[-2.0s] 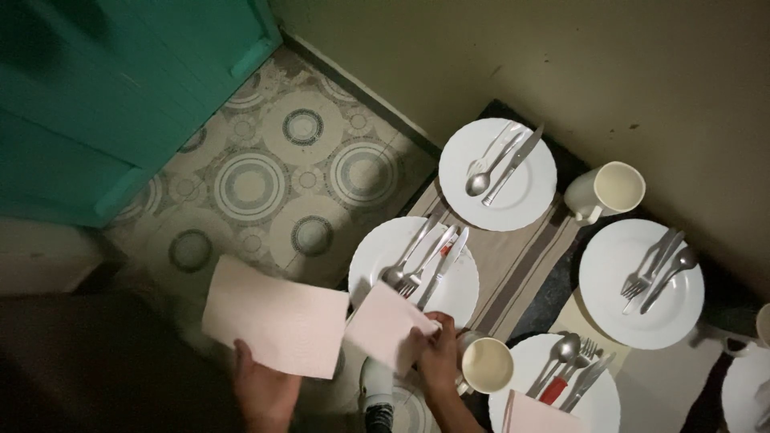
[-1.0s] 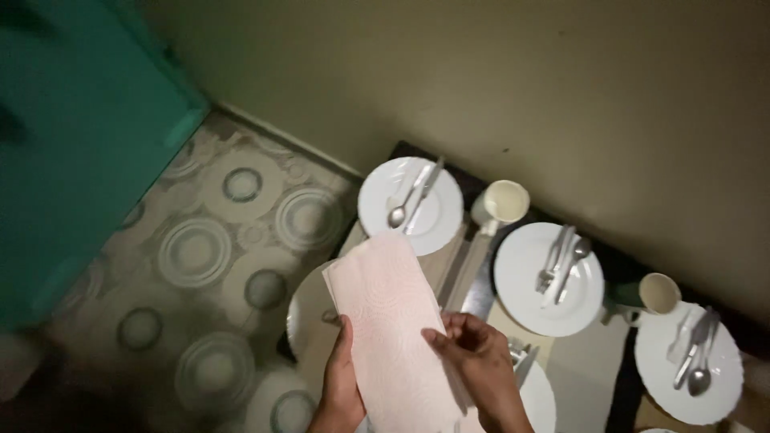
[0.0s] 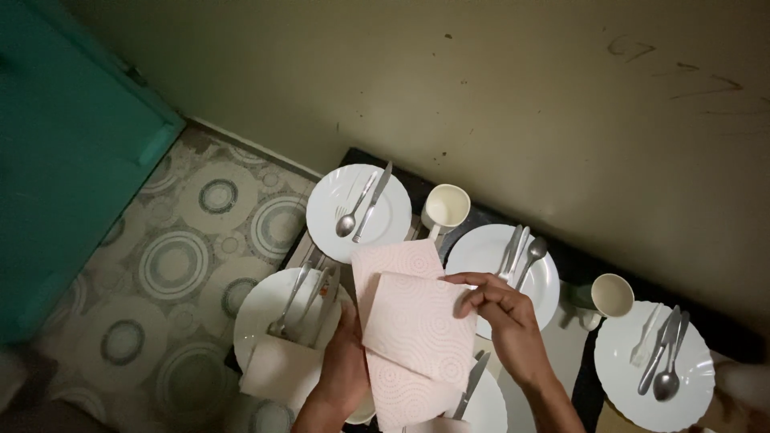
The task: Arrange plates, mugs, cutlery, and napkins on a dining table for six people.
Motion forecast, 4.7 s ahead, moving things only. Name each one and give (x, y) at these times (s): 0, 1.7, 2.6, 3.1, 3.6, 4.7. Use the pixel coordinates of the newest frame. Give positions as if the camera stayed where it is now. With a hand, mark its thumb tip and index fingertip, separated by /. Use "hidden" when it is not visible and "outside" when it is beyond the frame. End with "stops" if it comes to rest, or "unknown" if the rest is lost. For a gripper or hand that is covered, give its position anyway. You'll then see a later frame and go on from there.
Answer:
pink paper napkin: (420, 327) (414, 233) (401, 240) stops
pink paper napkin: hidden hidden hidden (493, 281) (488, 285) (528, 308)
pink paper napkin: (395, 373) (345, 259) (464, 278) (459, 260) (462, 267) (466, 278)
left hand: (347, 308)/(378, 303) (324, 287)/(337, 280) (428, 275)/(435, 281) (455, 252)/(473, 268) (461, 264)/(469, 276) (466, 256)/(467, 241)
right hand: (482, 313)/(467, 322) (434, 237)/(445, 233) (518, 274)/(517, 273) (538, 282)/(534, 278) (527, 284)/(522, 281) (558, 326)/(553, 321)

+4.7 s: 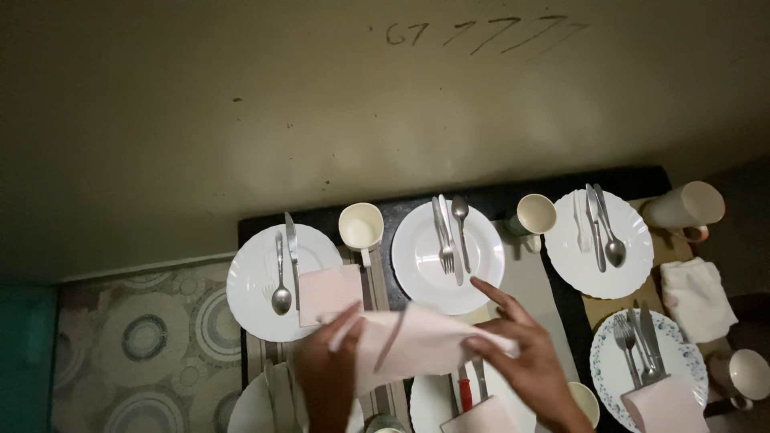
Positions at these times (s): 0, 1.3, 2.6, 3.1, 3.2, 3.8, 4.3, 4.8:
pink paper napkin: (439, 340) (460, 317) (435, 279) stops
pink paper napkin: (371, 344) (405, 350) (468, 342) (618, 397) (623, 411) (638, 346) (566, 282) (569, 283)
left hand: (359, 324)/(356, 303) (379, 348)/(372, 341) (478, 404)/(462, 363) (620, 378)/(600, 339) (632, 381)/(611, 350) (631, 341)/(599, 310) (551, 285)/(535, 272) (557, 281)/(536, 271)
right hand: (471, 344)/(468, 338) (485, 316)/(477, 316) (505, 357)/(495, 302) (636, 378)/(619, 375) (655, 384)/(631, 379) (662, 343)/(651, 325) (600, 290)/(605, 275) (602, 289)/(605, 280)

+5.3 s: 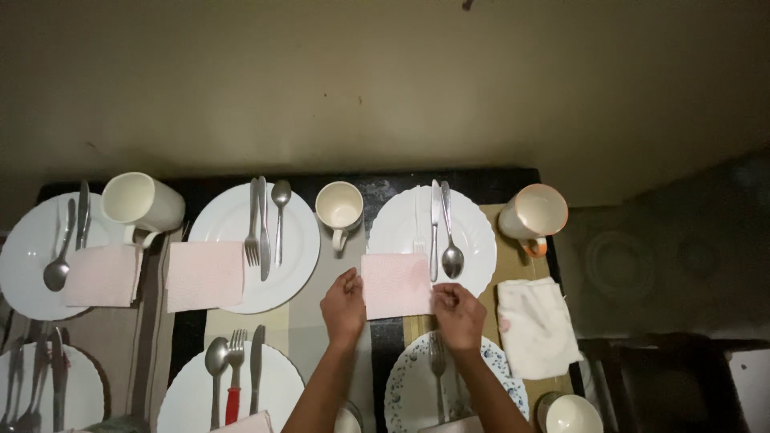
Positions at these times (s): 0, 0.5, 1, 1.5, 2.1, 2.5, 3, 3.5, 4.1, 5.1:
pink paper napkin: (396, 285) (407, 266) stops
pink paper napkin: (245, 425) (245, 425) (245, 425) (245, 425) (245, 425) outside outside outside outside outside
pink paper napkin: (456, 427) (456, 427) (456, 427) (456, 427) (456, 427) (456, 427) (456, 427) (456, 427) (456, 427) outside
left hand: (358, 279)/(353, 271) (335, 307)/(327, 291) (259, 346)/(250, 310) outside outside outside outside outside outside outside
right hand: (438, 296)/(438, 289) (445, 313)/(444, 305) (462, 342)/(458, 332) outside outside outside outside outside outside outside

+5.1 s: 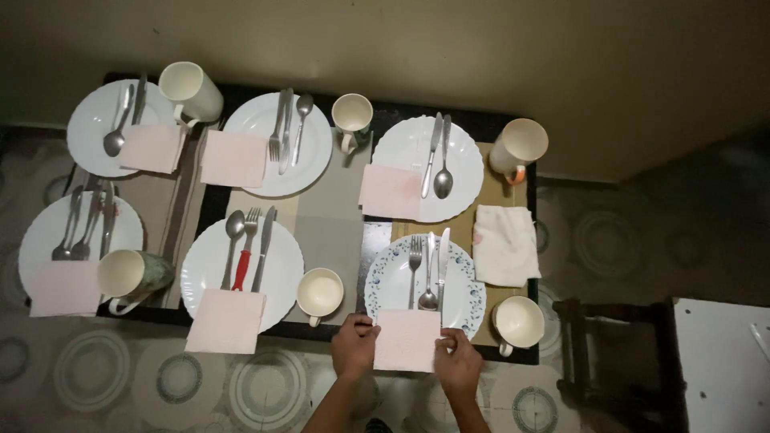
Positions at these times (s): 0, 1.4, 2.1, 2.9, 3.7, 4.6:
pink paper napkin: (407, 340) (403, 330) (396, 353) stops
left hand: (378, 329)/(368, 324) (380, 319)/(369, 315) (317, 368)/(319, 363) outside outside outside
right hand: (442, 340)/(445, 334) (437, 326)/(444, 322) (452, 357)/(457, 346) outside/(323, 430) outside outside

